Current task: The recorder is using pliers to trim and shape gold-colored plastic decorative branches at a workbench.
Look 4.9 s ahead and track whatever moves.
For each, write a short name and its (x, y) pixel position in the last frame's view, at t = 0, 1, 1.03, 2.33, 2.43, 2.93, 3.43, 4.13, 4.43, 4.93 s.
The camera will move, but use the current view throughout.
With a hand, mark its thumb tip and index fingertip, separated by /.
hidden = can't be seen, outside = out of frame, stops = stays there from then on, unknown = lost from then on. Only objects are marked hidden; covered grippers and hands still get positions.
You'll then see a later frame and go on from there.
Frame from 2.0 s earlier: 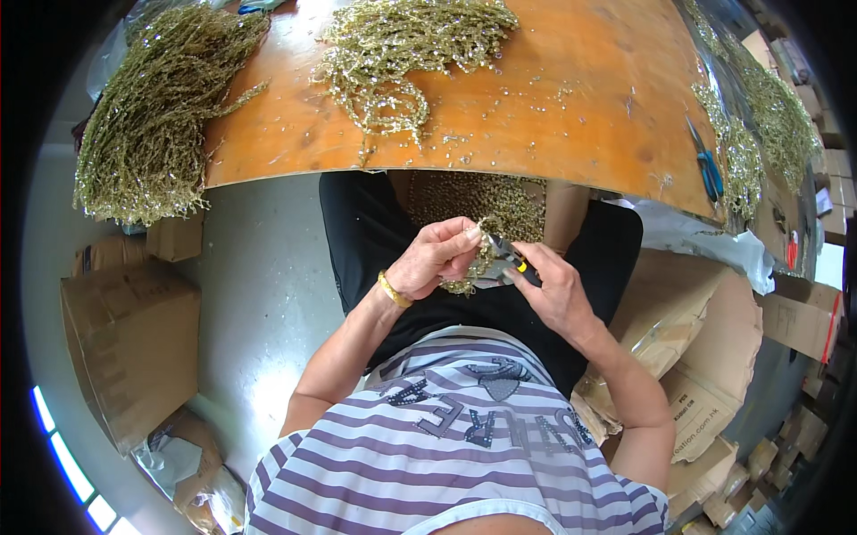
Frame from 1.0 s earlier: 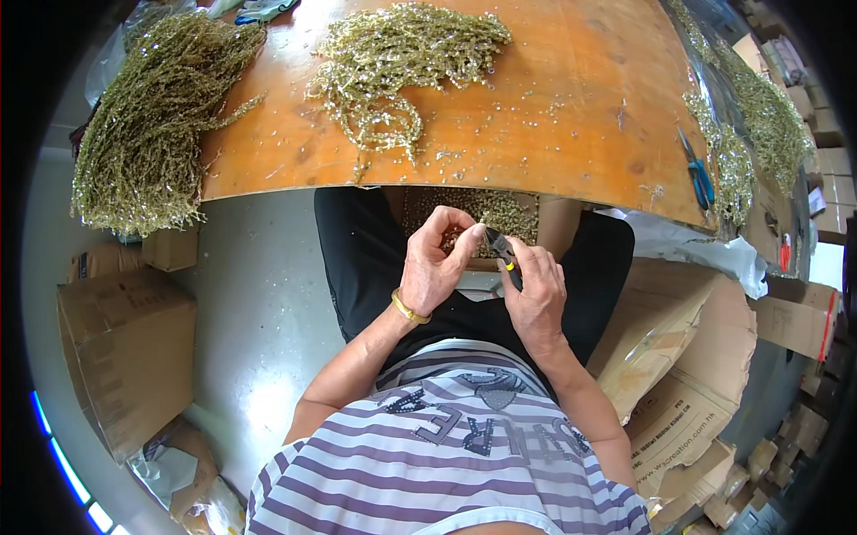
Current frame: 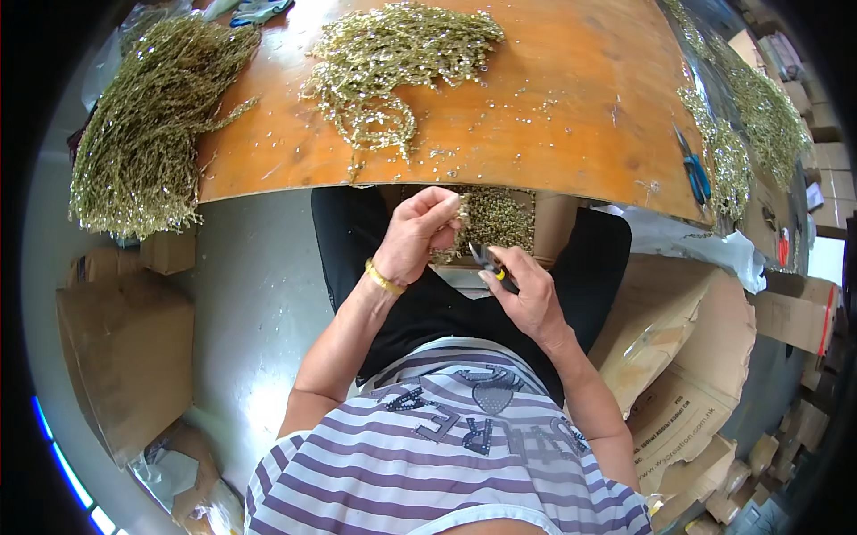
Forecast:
black and yellow cutting pliers: (495, 269) (497, 258) (497, 258) (502, 256) (513, 253) (529, 242) (524, 234) (526, 225) (525, 230) (530, 232)
gold plastic decorative branch: (455, 223) (460, 231) (460, 231) (473, 223) (469, 228) (475, 247) (474, 240) stops
left hand: (456, 201)/(459, 209) (460, 226)/(459, 228) (460, 226)/(458, 228) (465, 219)/(472, 207) (468, 225)/(473, 215) (478, 228)/(487, 226) (478, 231)/(482, 226) (482, 244)/(484, 242) (481, 236)/(485, 234) (481, 230)/(480, 238)
right hand: (491, 274)/(497, 248) (494, 270)/(503, 240) (494, 270)/(502, 240) (488, 276)/(485, 255) (505, 259)/(508, 233) (520, 243)/(528, 218) (499, 244)/(507, 216) (502, 237)/(506, 213) (495, 241)/(506, 216) (502, 247)/(510, 222)

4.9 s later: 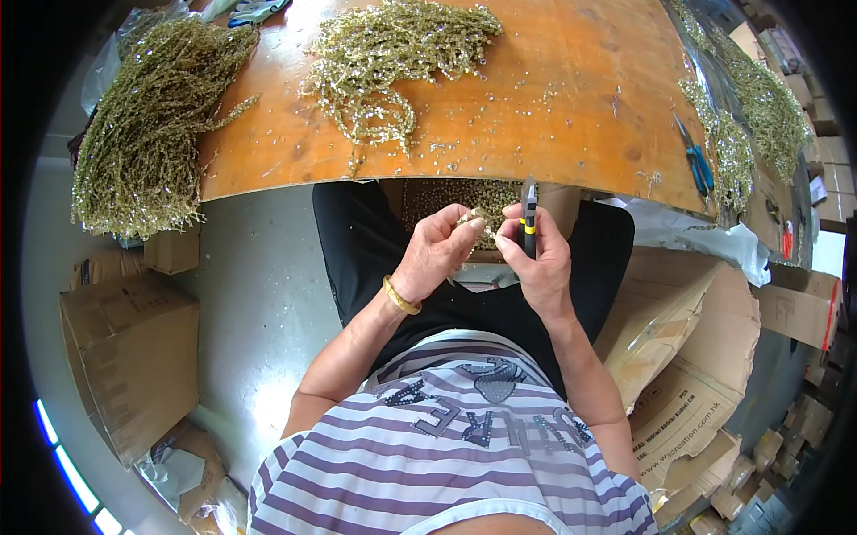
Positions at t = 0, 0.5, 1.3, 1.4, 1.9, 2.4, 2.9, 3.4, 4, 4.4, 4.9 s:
black and yellow cutting pliers: (529, 225) (521, 230) (521, 225) (528, 222) (522, 229) (515, 224) (513, 227) (502, 254) (495, 256) (493, 256) (530, 246)
gold plastic decorative branch: (475, 229) (476, 230) (474, 222) (474, 223) (469, 240) (464, 231) (462, 228) (455, 218) (455, 217) (452, 217) (440, 216)
left hand: (480, 224)/(479, 231) (476, 223)/(475, 236) (476, 225)/(472, 226) (478, 230)/(474, 227) (475, 236)/(476, 230) (469, 236)/(469, 232) (469, 237)/(466, 234) (462, 225)/(462, 223) (464, 229)/(462, 224) (458, 230)/(456, 222) (450, 210)/(457, 217)
right hand: (501, 240)/(508, 215) (493, 245)/(500, 222) (494, 236)/(503, 214) (496, 234)/(506, 213) (493, 236)/(503, 221) (490, 225)/(498, 209) (484, 236)/(493, 219) (489, 260)/(501, 240) (485, 268)/(499, 243) (487, 260)/(498, 243) (507, 252)/(507, 239)

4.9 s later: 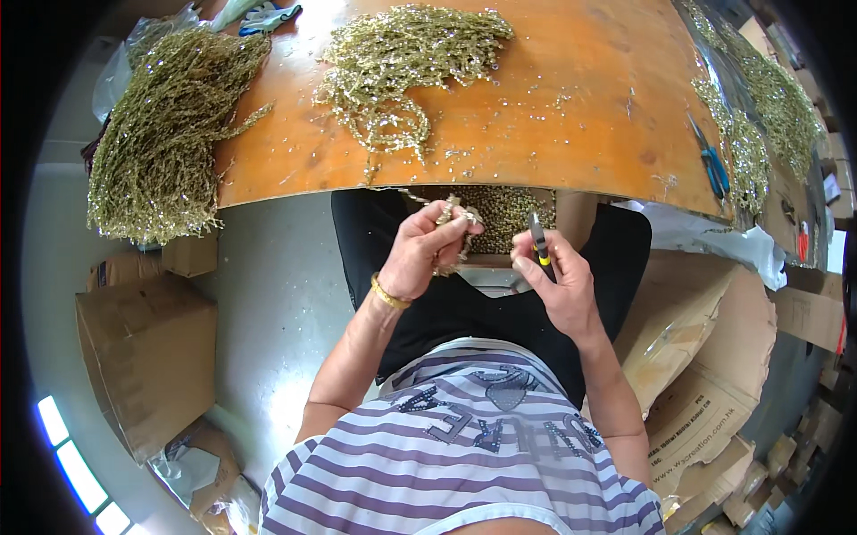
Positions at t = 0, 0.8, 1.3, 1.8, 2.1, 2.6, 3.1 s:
black and yellow cutting pliers: (542, 253) (525, 232) (530, 232) (534, 237) (524, 240) (518, 242) (531, 233)
gold plastic decorative branch: (453, 223) (473, 242) stops
left hand: (462, 217)/(469, 224) (479, 234)/(481, 238) (479, 243)/(479, 239) (480, 247)/(477, 235) (481, 247)/(479, 238) (484, 245)/(487, 242) (486, 239)/(485, 239)
right hand: (520, 259)/(520, 246) (499, 246)/(505, 223) (502, 241)/(510, 222) (503, 243)/(514, 227) (496, 246)/(504, 230) (494, 250)/(499, 233) (507, 244)/(512, 226)

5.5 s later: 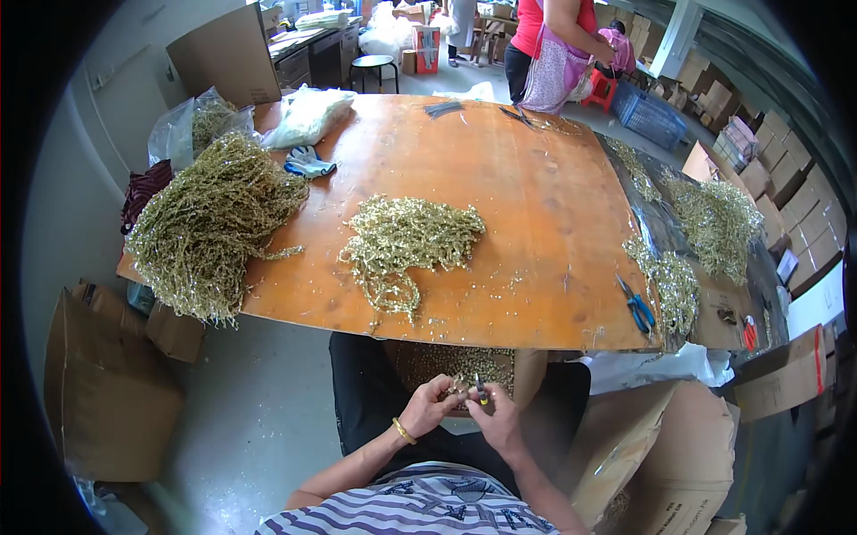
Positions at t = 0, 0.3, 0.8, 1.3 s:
black and yellow cutting pliers: (482, 396) (486, 394) (488, 397) (496, 380)
right hand: (471, 402)/(479, 390) (468, 400)/(474, 393) (472, 395)/(478, 389) (472, 390)/(485, 360)

